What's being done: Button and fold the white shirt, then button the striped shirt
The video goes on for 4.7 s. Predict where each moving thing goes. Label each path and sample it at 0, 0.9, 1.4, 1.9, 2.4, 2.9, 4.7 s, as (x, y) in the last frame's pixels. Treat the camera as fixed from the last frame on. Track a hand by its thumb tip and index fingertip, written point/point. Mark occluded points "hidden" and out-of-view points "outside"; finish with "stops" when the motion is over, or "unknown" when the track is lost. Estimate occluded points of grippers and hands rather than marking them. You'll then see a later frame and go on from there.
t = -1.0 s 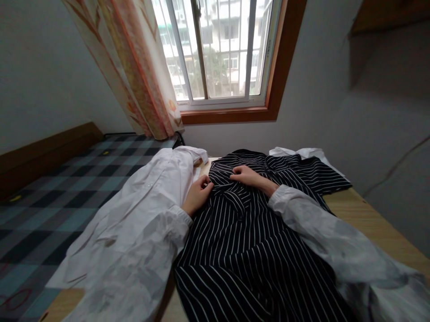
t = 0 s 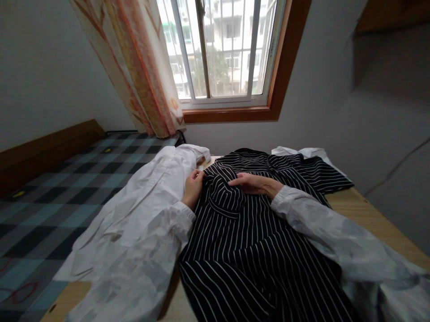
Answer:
black shirt with white stripes: (251, 228) (248, 229) (245, 227) (245, 227) (240, 225) (246, 226) (251, 226)
left hand: (204, 173)/(204, 177) (218, 185)/(214, 181) (215, 190)/(210, 184) (213, 185)/(207, 186) (204, 181)/(202, 179) (207, 190)/(215, 185) (219, 167)/(213, 168)
right hand: (227, 184)/(228, 180) (232, 174)/(240, 174) (224, 162)/(223, 161) (216, 161)/(221, 158) (216, 157)/(216, 154) (235, 189)/(239, 177) (245, 208)/(238, 189)

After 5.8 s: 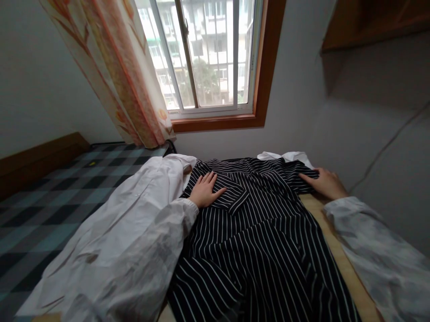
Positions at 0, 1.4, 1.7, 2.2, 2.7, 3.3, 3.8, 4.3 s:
left hand: (225, 189)/(219, 175) (219, 187)/(219, 185) (229, 206)/(231, 189) (204, 204)/(206, 208) (224, 196)/(218, 199) (223, 198)/(217, 200) (220, 197)/(216, 200) (206, 165)/(200, 167)
right hand: (300, 174)/(310, 173) (254, 191)/(254, 185) (250, 199)/(248, 189) (262, 186)/(261, 187) (270, 173)/(272, 174) (265, 164)/(268, 165) (268, 163)/(270, 163) (264, 166)/(266, 169)

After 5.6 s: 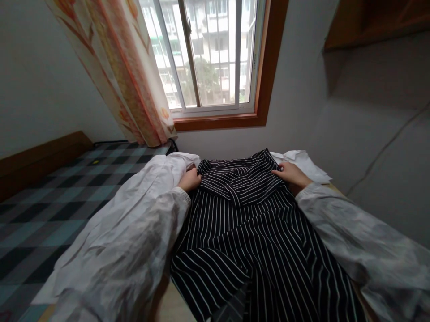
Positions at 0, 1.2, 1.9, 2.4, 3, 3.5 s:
left hand: (201, 175)/(200, 173) (203, 169)/(202, 171) (207, 172)/(200, 168) (210, 202)/(212, 193) (213, 208)/(213, 204) (218, 220)/(215, 207)
right hand: (271, 170)/(277, 173) (270, 162)/(268, 162) (267, 163)/(274, 162) (278, 180)/(285, 182) (281, 185)/(286, 186) (283, 187)/(286, 187)

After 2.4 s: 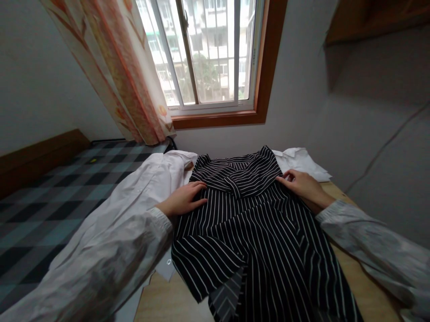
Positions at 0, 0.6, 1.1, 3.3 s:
left hand: (207, 201)/(210, 191) (211, 207)/(211, 203) (216, 219)/(213, 206) (205, 172)/(202, 171)
right hand: (277, 178)/(284, 180) (281, 184)/(285, 184) (282, 185)/(285, 185) (263, 163)/(262, 162)

